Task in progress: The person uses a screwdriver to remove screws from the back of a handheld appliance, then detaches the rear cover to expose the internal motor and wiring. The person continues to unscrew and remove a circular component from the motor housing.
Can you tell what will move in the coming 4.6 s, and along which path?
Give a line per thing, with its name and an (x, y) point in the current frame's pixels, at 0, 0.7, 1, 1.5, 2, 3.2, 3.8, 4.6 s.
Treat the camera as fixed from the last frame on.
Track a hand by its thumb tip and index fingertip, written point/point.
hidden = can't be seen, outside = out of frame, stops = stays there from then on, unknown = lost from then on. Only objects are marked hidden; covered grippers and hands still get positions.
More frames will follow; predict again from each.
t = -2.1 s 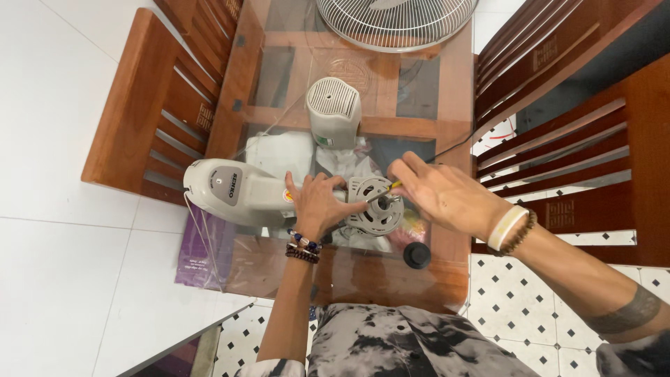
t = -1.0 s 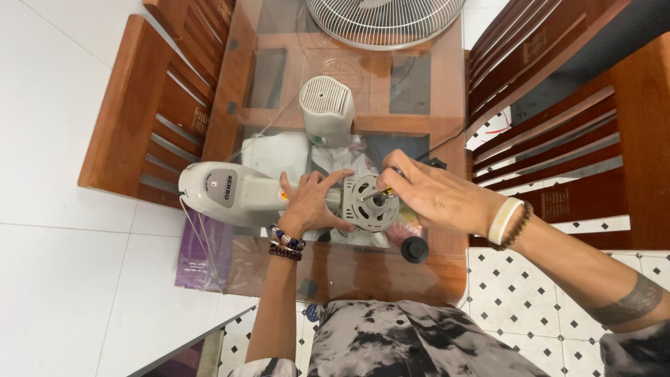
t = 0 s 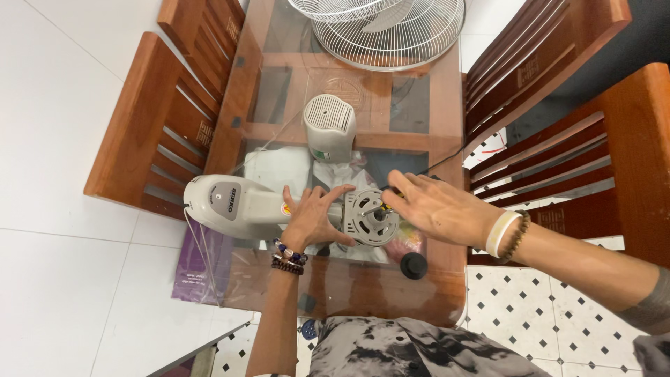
yellow and black screwdriver: (392, 196) (393, 202) (373, 209) (377, 208) (379, 207) (386, 206) stops
right hand: (399, 220)/(396, 201) (394, 212)/(406, 205) (398, 209)/(397, 198) (403, 207)/(396, 197) (404, 213)/(405, 201) (388, 201)/(412, 207) (391, 208)/(409, 208) (389, 200)/(401, 202)

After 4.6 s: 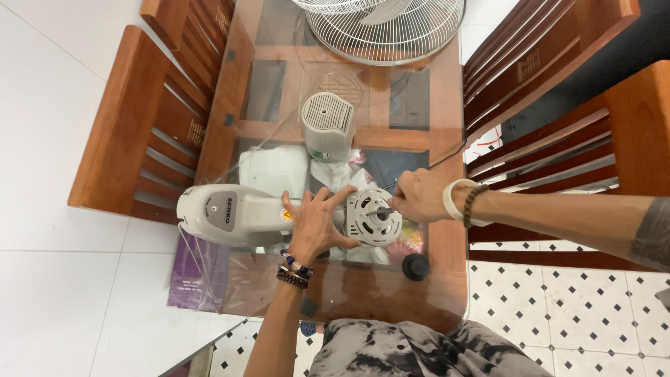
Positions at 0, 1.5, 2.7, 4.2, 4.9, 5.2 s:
yellow and black screwdriver: (388, 210) (386, 211) (387, 209) (386, 212) (435, 146) (414, 165)
right hand: (391, 202)/(403, 203) (405, 214)/(414, 209) (409, 206)/(412, 197) (406, 216)/(416, 214) (432, 160)/(438, 157) (410, 175)/(414, 172)

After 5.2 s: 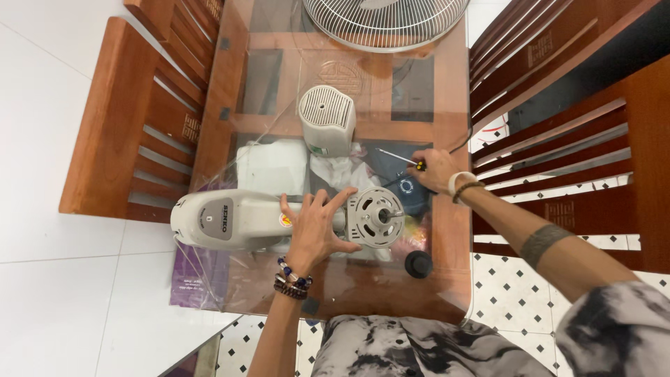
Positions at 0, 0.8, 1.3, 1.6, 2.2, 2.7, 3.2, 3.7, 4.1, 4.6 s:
yellow and black screwdriver: (412, 162) (402, 182) (391, 192) (392, 189) (384, 186) (391, 180) (390, 182) (392, 184) stops
left hand: (356, 251)/(354, 190) (357, 252)/(353, 190) (354, 254)/(352, 191) (355, 252)/(352, 191) (356, 254)/(352, 192) (356, 253)/(352, 191) (354, 254)/(352, 193) (348, 252)/(376, 206) stops
right hand: (409, 173)/(413, 169) (390, 197)/(388, 192) (385, 210)/(381, 200) (384, 209)/(382, 202) (383, 208)/(383, 198) (382, 206)/(384, 199) (380, 207)/(385, 200) stops

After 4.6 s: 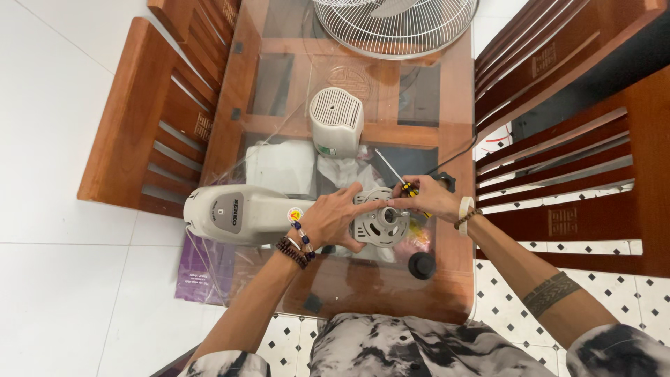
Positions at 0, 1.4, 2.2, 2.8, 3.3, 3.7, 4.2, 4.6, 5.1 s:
yellow and black screwdriver: (405, 185) (409, 186) (438, 195) (437, 194) (424, 194) (425, 188) (425, 190) stops
left hand: (360, 246)/(386, 200) (363, 249)/(386, 203) (358, 248)/(385, 201) (359, 248)/(386, 200) (361, 247)/(389, 199) (363, 246)/(387, 198) (366, 245)/(388, 197) (373, 250)/(371, 183) (372, 248)/(370, 184)
right hand: (391, 205)/(397, 201) (391, 205)/(405, 200) (446, 204)/(438, 192) (443, 201)/(434, 190) (434, 201)/(431, 192) (433, 193)/(434, 179) (439, 199)/(437, 185) (434, 198)/(434, 183) (435, 200)/(427, 185)

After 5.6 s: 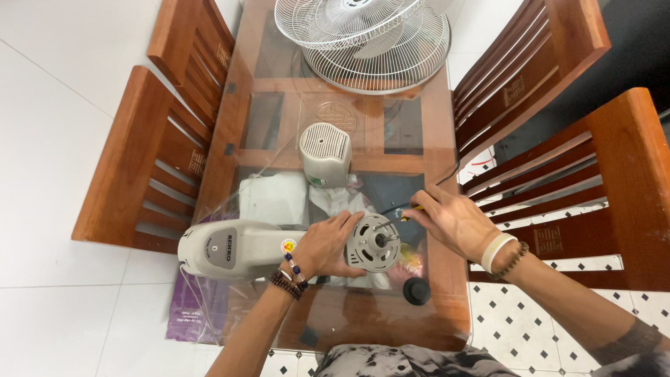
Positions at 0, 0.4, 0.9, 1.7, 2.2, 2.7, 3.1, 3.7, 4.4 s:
yellow and black screwdriver: (405, 217) (404, 218) (402, 219) (406, 222) (403, 225) (404, 222) (400, 224) (389, 225) (399, 228)
right hand: (411, 218)/(419, 206) (408, 232)/(409, 206) (426, 228)/(409, 210) (429, 229)/(426, 214) (418, 231)/(415, 217) (423, 227)/(412, 211) (418, 229)/(425, 215) (411, 226)/(406, 213) (413, 233)/(416, 221)

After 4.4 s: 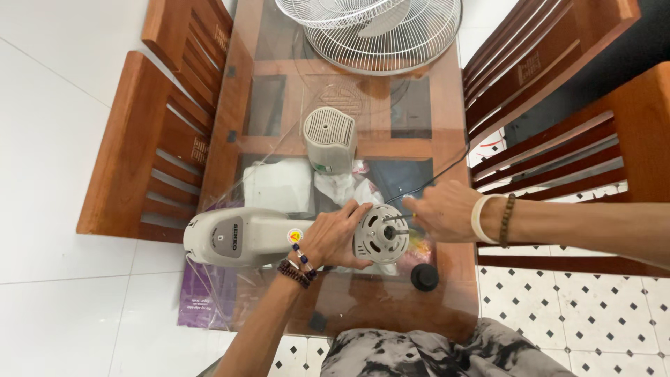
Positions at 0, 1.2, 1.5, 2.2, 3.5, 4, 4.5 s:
yellow and black screwdriver: (408, 216) (406, 219) (408, 219) (421, 202) (419, 233) (407, 234) (407, 229)
right hand: (423, 221)/(426, 208) (415, 229)/(419, 215) (412, 223)/(421, 216) (416, 209)/(425, 199) (403, 236)/(402, 237) (390, 240)/(394, 241) (391, 237)/(394, 238)

